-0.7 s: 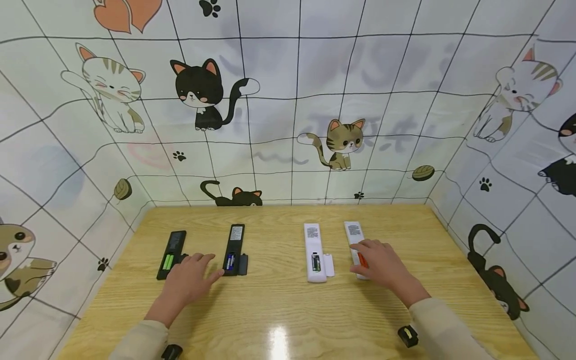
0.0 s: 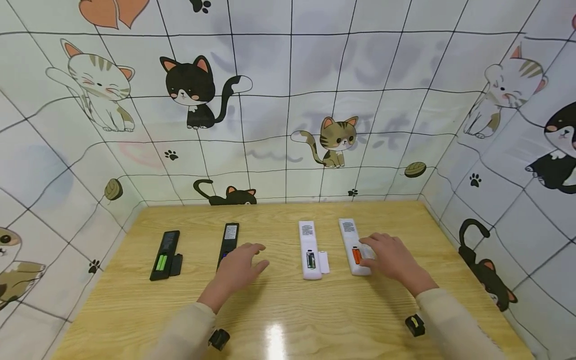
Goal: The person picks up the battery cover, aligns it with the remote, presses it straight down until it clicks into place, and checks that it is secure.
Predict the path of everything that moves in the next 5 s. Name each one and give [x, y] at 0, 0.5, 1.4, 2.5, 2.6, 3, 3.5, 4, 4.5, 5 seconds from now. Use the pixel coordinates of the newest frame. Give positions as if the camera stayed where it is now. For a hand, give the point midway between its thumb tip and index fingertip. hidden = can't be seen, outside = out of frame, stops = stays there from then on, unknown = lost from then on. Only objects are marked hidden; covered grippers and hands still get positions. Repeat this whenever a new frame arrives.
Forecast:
left hand: [270, 256] [318, 255] [356, 260] [362, 259] [362, 259] [362, 256] [364, 258] [360, 249] [354, 248] [351, 250]
right hand: [365, 253] [382, 255] [375, 253] stops

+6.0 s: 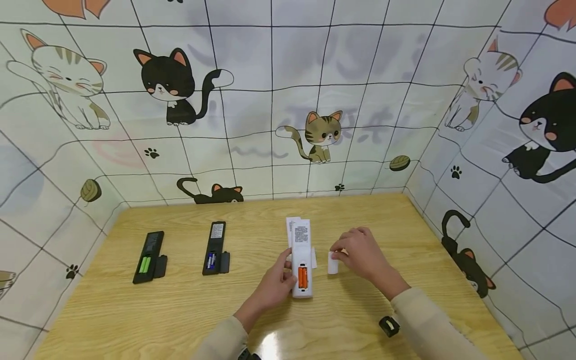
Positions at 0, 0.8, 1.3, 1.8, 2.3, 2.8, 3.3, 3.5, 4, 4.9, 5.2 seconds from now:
white remote with orange batteries: [301, 258] [289, 260] stops
white battery cover: [333, 263] [311, 271] [297, 277] [294, 277] stops
left hand: [299, 263] [288, 263] stops
right hand: [335, 255] [313, 265] [299, 270] [296, 270] [295, 267] [293, 266] [293, 269] [293, 270] [293, 269] [294, 265] [303, 253]

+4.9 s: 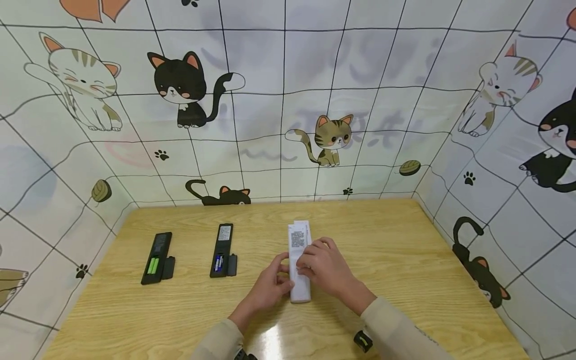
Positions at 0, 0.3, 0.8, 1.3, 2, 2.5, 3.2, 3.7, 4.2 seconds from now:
right hand: [303, 270] [312, 258] [310, 266] [309, 267] [308, 266] [307, 267] [308, 267] [306, 266] [312, 263]

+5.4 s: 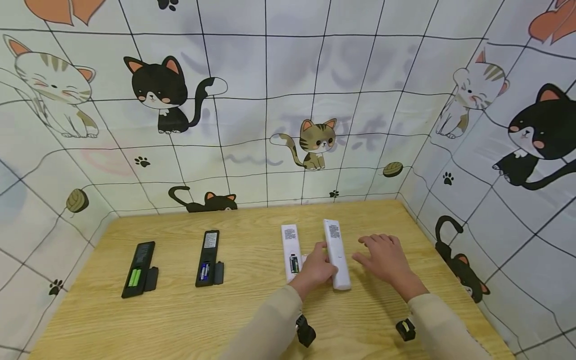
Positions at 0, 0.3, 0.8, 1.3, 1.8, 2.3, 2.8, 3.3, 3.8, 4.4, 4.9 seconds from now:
white remote with orange batteries: [337, 255] [338, 255] [338, 257] [337, 256] [329, 234] stops
left hand: [337, 257] [338, 257] [339, 262] [340, 264] [337, 255] [316, 246] [286, 247] [279, 252] [285, 250] [286, 245] [286, 244]
right hand: [361, 248] [362, 251] [361, 253] [360, 253] [355, 253] [344, 254] [322, 258] [313, 263] [312, 262] stops

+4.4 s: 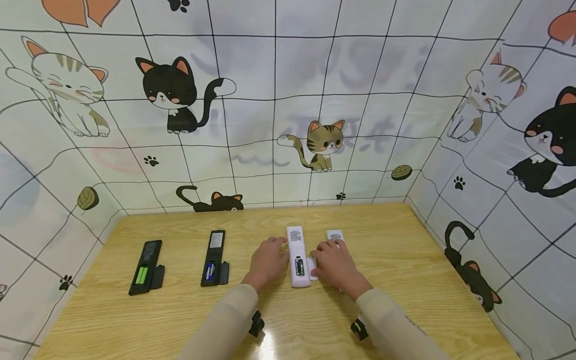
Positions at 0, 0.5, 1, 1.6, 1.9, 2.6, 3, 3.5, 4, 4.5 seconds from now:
white remote with black batteries: [298, 256] [298, 256] [297, 255] [297, 253] [298, 252] [293, 254] [285, 255] [280, 257] [275, 259] [267, 259]
pinkish-white battery cover: [312, 268] [312, 269] [313, 269] [313, 268] [313, 268] [314, 269] [315, 271] [314, 273] [310, 273] [296, 274]
left hand: [291, 246] [292, 246] [296, 250] [301, 250] [300, 249] [298, 244] [290, 240] [285, 240] [280, 241] [271, 242]
right hand: [314, 263] [314, 266] [317, 266] [315, 265] [315, 267] [315, 267] [317, 262] [317, 263] [312, 263] [299, 265]

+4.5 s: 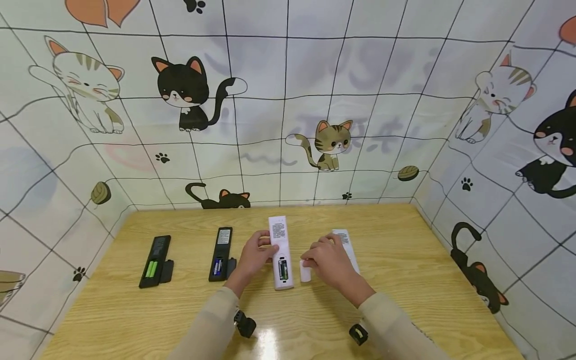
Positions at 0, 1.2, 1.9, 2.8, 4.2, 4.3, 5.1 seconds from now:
pinkish-white battery cover: [305, 270] [285, 269] stops
right hand: [306, 263] [286, 259] [286, 261] [287, 261] [288, 263] [289, 263] [294, 253]

